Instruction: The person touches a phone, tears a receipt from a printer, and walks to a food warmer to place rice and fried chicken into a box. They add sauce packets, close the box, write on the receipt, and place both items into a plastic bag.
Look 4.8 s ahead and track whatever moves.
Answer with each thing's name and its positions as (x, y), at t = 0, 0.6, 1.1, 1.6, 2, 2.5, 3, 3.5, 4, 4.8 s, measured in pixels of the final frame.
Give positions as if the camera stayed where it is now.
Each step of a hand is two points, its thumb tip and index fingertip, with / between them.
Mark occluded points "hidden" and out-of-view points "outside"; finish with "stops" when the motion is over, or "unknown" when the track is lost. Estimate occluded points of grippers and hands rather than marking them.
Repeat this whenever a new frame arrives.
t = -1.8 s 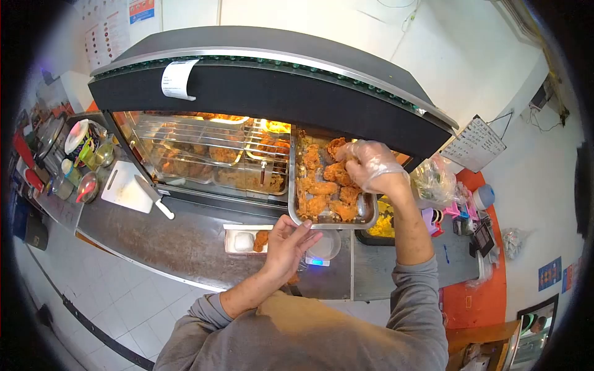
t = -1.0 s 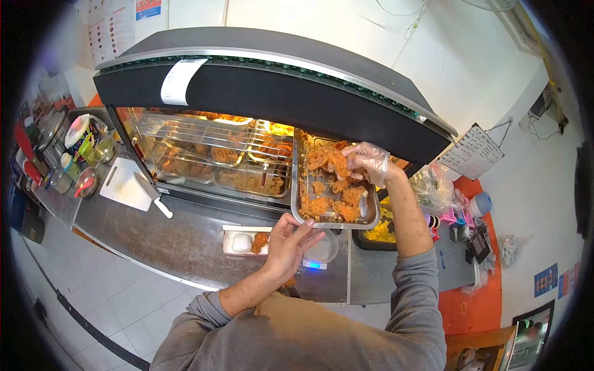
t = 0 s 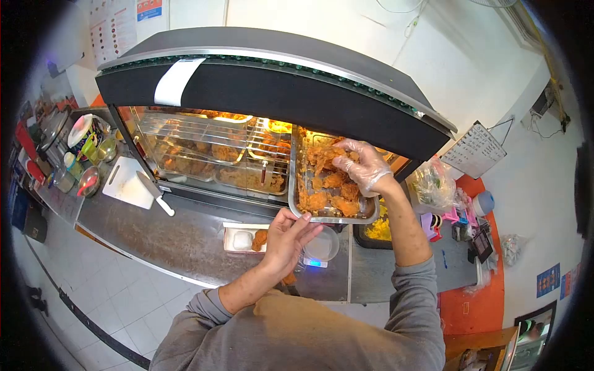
metal tray of fried chicken: (332, 176) (334, 176) (333, 174) (327, 154) (298, 131) stops
piece of fried chicken: (342, 156) (335, 148) (342, 140) (395, 154) (292, 244) (233, 233) (227, 238) stops
left hand: (305, 216)/(299, 218) (309, 218)/(302, 221) (307, 215)/(300, 216) (305, 174)/(298, 179) (300, 136)/(294, 135) (184, 244)/(186, 244) (227, 249)/(224, 244) (201, 219)/(194, 203) (298, 257)/(308, 245) (335, 230)/(326, 232)
right hand: (335, 162)/(338, 149) (332, 168)/(337, 156) (340, 148)/(336, 137) (403, 167)/(394, 152) (293, 248)/(288, 246) (233, 233)/(239, 237) (225, 240)/(228, 236) (261, 240)/(262, 240) (336, 230)/(345, 229) (325, 262)/(327, 257)

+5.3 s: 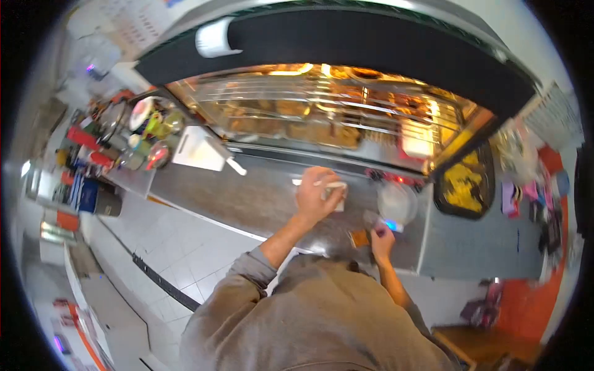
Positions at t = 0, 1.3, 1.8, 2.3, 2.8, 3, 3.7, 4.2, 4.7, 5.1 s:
piece of fried chicken: (302, 199) (302, 199) (302, 199) (304, 204) (305, 209) (306, 211) hidden hidden hidden hidden
cardboard takeout box: (332, 195) (332, 195) (332, 195) (326, 195) (323, 200) (327, 212) (464, 248) (497, 246) stops
white paper receipt: (215, 39) (228, 97) (254, 195) (285, 183) hidden hidden hidden (493, 237) (513, 242) (540, 233)
orange sauce pouch: (358, 238) (358, 238) (358, 238) (358, 238) (358, 235) (378, 258) (511, 292) (548, 214) (536, 197) (528, 186)
small clear bag of greens: (372, 221) (355, 216) (331, 201) (327, 197) (327, 204) (330, 212) (469, 251) hidden hidden hidden
left hand: (339, 184)/(334, 178) (222, 106)/(221, 102) (255, 192)/(257, 189) (305, 187)/(301, 185) (303, 190)/(304, 188) (308, 200)/(303, 201) (463, 238)/(454, 241) (497, 241)/(490, 242) (510, 246)/(507, 242) (537, 238)/(535, 233)
right hand: (374, 230)/(378, 229) (358, 209)/(359, 212) (341, 197)/(343, 196) (349, 203)/(353, 198) (366, 234)/(369, 235) (385, 257)/(389, 254) (516, 293)/(517, 291) (553, 213)/(554, 212) (535, 192)/(535, 192) (559, 209)/(558, 209)

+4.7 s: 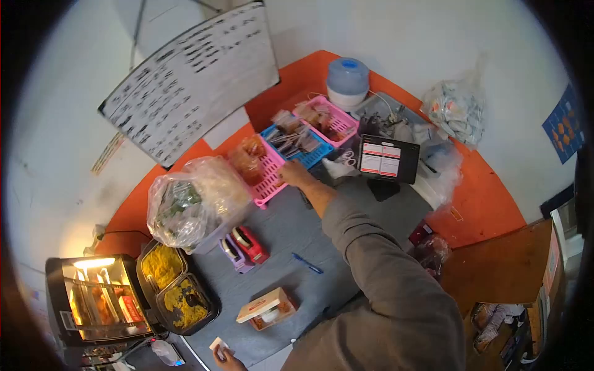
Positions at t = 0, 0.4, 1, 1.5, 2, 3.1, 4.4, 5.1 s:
white paper receipt: (219, 346) (251, 302) (263, 274) (273, 289) (282, 288) (227, 347) (303, 319) (311, 279)
orange sauce pouch: (269, 198) (275, 177) stops
bunch of sauce sachets: hidden hidden hidden hidden (419, 166) (312, 295) (264, 313) (264, 313)
blue pen: (307, 263) (307, 263) (307, 263) (307, 263) (307, 263) (307, 263) (301, 254) (335, 279)
left hand: (226, 346)/(223, 343) (263, 304)/(253, 301) (281, 277)/(264, 268) (287, 294)/(273, 286) (294, 292)/(281, 284) (232, 347)/(227, 343) (306, 327)/(304, 317) (323, 290)/(310, 282)
right hand: (281, 180)/(282, 179) (328, 156)/(329, 155) (424, 164)/(424, 160) (417, 159)/(419, 161) (421, 173)/(418, 169) (307, 294)/(306, 296) (306, 266)/(303, 261) (327, 279)/(325, 282)

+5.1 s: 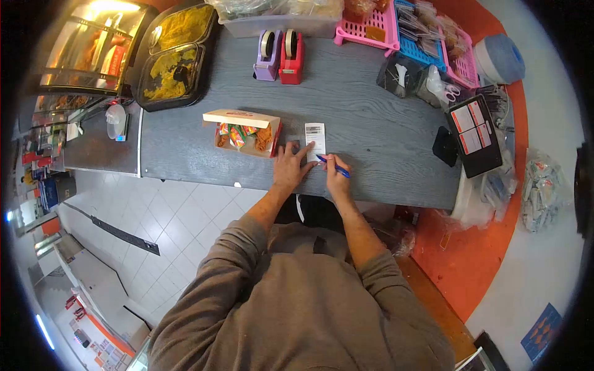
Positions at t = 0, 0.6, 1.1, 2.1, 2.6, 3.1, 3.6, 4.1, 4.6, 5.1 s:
cardboard takeout box: (244, 133) (244, 133) (244, 133) (244, 133) (244, 133) (239, 130) (230, 133) (240, 134) (244, 131) (247, 128)
white paper receipt: (316, 142) (316, 141) (314, 143) (319, 120) stops
blue pen: (334, 166) (322, 177) (330, 173) (315, 121) stops
left hand: (314, 164)/(312, 144) (311, 165)/(312, 144) (315, 166)/(312, 144) (244, 159)/(237, 164) (238, 153)/(243, 155) (236, 155)/(237, 155) (175, 157)/(175, 157) (162, 134)/(157, 135) (167, 130)/(167, 132) (172, 147)/(175, 146)
right hand: (330, 157)/(324, 159) (321, 163)/(318, 161) (331, 161)/(326, 160) (276, 140)/(286, 115) (242, 162)/(245, 155) (245, 155)/(248, 151) (242, 151)/(244, 143) (281, 132)/(278, 123) (245, 156)/(246, 149) (248, 146)/(243, 135)

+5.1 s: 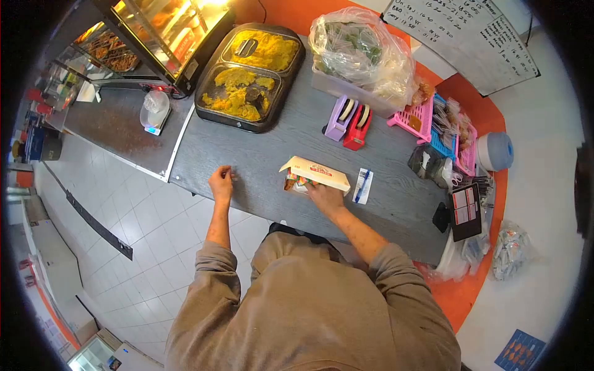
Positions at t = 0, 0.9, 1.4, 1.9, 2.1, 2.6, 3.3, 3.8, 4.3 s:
cardboard takeout box: (315, 177) (318, 182) (318, 183) (318, 182) (318, 183) (316, 186) (321, 179) (321, 172) (316, 164)
strip of clear tape: hidden hidden hidden hidden hidden hidden hidden (355, 148) (323, 179)
left hand: (228, 167)/(230, 167) (296, 166)/(295, 166) (296, 168)/(297, 167) (294, 169)/(294, 167) (292, 174)/(292, 172) (291, 179)/(294, 159) (313, 202)/(324, 181) (315, 196)/(319, 164) (311, 188)/(315, 151)
right hand: (311, 192)/(309, 181) (357, 184)/(360, 179) (351, 181)/(346, 182) (350, 184)/(344, 184) (345, 189)/(342, 186) (337, 195)/(342, 180) (357, 152)/(359, 149) (357, 148)/(358, 149) (324, 176)/(326, 187)

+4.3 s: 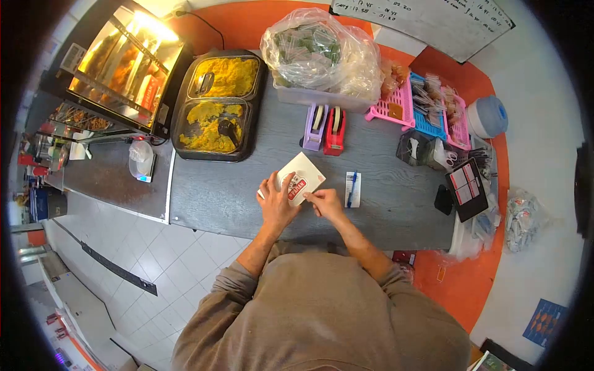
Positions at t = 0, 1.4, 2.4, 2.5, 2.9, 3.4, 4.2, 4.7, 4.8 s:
cardboard takeout box: (294, 184) (317, 205) stops
white paper receipt: (353, 189) (348, 186) (318, 205) stops
strip of clear tape: hidden hidden hidden (339, 132) (338, 151) (315, 185) hidden hidden hidden
strip of clear tape: hidden hidden hidden hidden hidden hidden (338, 151) (327, 157) (328, 156)
left hand: (296, 207)/(290, 173) (306, 219)/(296, 203) (321, 225)/(323, 210) (321, 224)/(323, 210) (321, 223)/(323, 210) (320, 225)/(322, 211) (319, 228)/(311, 195) unknown
right hand: (306, 194)/(310, 203) (353, 195)/(357, 194) (344, 156)/(346, 155) (339, 138)/(338, 142) (337, 151)/(340, 152) (317, 187)/(326, 189) (337, 152)/(340, 154) (322, 156)/(324, 158) (325, 157)/(326, 162)

